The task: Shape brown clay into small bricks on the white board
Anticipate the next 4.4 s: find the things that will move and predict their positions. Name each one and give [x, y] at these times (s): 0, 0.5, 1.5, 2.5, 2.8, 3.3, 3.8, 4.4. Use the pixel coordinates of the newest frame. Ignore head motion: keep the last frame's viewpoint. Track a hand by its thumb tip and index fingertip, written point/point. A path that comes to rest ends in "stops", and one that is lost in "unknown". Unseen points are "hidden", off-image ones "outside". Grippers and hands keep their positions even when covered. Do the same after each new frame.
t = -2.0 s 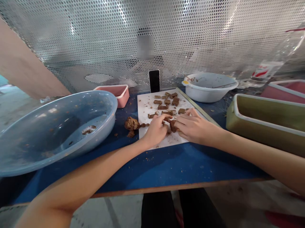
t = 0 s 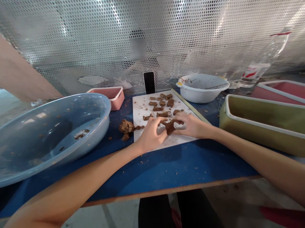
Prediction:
left hand: [165, 131]/[168, 122] [169, 133]/[169, 120] stops
right hand: [171, 132]/[170, 126] [172, 131]/[171, 127] [172, 132]/[171, 126] [179, 132]/[171, 131] [178, 133]/[171, 131] [177, 134]/[171, 130] [179, 127]/[176, 129] [173, 125]/[172, 124]

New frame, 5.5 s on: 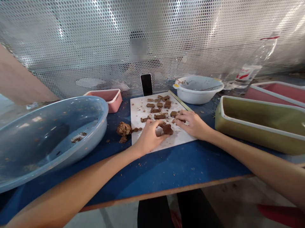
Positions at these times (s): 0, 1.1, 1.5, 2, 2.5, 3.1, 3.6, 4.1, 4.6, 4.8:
small brown clay brick: [167, 130] [167, 130] [167, 130] [167, 130] [167, 129] [167, 128] [168, 124] [172, 114] [172, 120] [170, 125]
left hand: [169, 135]/[167, 124] [160, 137]/[167, 125] [160, 136]/[167, 124] [158, 136]/[164, 121] [157, 133]/[160, 118] [155, 132]/[159, 120] [154, 131]/[158, 120] [160, 132]/[163, 126] [163, 128]/[161, 120] [162, 124]/[163, 117]
right hand: [175, 121]/[173, 124] [176, 129]/[170, 130] [173, 130]/[171, 122] [170, 137]/[167, 127] [168, 136]/[167, 129] [168, 135]/[169, 130] [168, 130]/[167, 127] [174, 117]/[174, 118] [176, 119]/[172, 120] [176, 121]/[171, 123]

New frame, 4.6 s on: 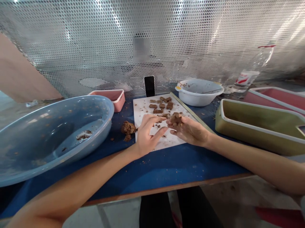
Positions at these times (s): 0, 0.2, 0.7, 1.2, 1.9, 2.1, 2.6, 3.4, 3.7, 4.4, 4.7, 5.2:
left hand: [167, 127]/[166, 119] [167, 123]/[167, 117] [171, 126]/[171, 120] [171, 126]/[171, 122] [171, 126]/[170, 123] [161, 117]/[161, 118] [164, 120]/[159, 123] [166, 126]/[161, 125] [165, 122]/[164, 122] [165, 122]/[163, 121] stops
right hand: [180, 118]/[176, 120] [180, 121]/[175, 123] [178, 123]/[174, 124] [178, 123]/[174, 125] [177, 123]/[174, 126] [177, 121]/[173, 127] [177, 118]/[174, 122] [178, 114]/[175, 116] [178, 114]/[175, 117] [178, 116]/[173, 120] stops

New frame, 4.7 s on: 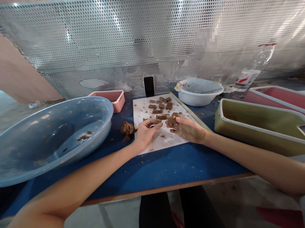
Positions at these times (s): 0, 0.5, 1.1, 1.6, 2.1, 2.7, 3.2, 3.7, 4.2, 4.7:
left hand: [163, 124]/[160, 123] [163, 123]/[160, 122] [165, 123]/[164, 120] [166, 125]/[167, 123] [166, 125]/[166, 123] [167, 126]/[168, 122] [166, 125]/[167, 124] [166, 126]/[166, 123] [165, 125]/[167, 115] [158, 121]/[161, 117]

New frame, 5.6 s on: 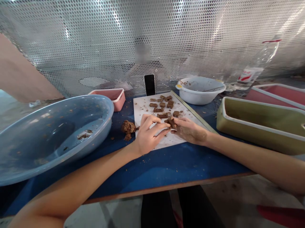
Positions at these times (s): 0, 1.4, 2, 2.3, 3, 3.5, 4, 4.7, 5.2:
left hand: [170, 130]/[169, 125] [168, 126]/[163, 125] [169, 127]/[161, 126] [166, 125]/[169, 121] [167, 127]/[171, 124] [168, 126]/[171, 122] [170, 129]/[171, 126] stops

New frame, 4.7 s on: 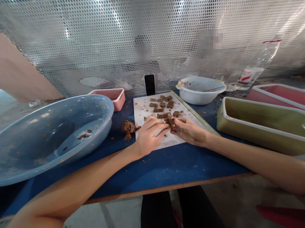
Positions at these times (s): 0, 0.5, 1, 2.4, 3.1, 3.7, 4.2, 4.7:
left hand: [171, 129]/[171, 127] [170, 129]/[171, 127] [171, 129]/[169, 125] [169, 128]/[169, 128] [166, 125]/[169, 121] [154, 122]/[161, 121] [154, 124]/[161, 123] [155, 125]/[162, 124]
right hand: [173, 119]/[173, 124] [173, 119]/[172, 124] [173, 118]/[172, 124] [173, 119]/[171, 123] [174, 116]/[172, 121] [172, 123]/[169, 122] [171, 130]/[169, 126] unknown

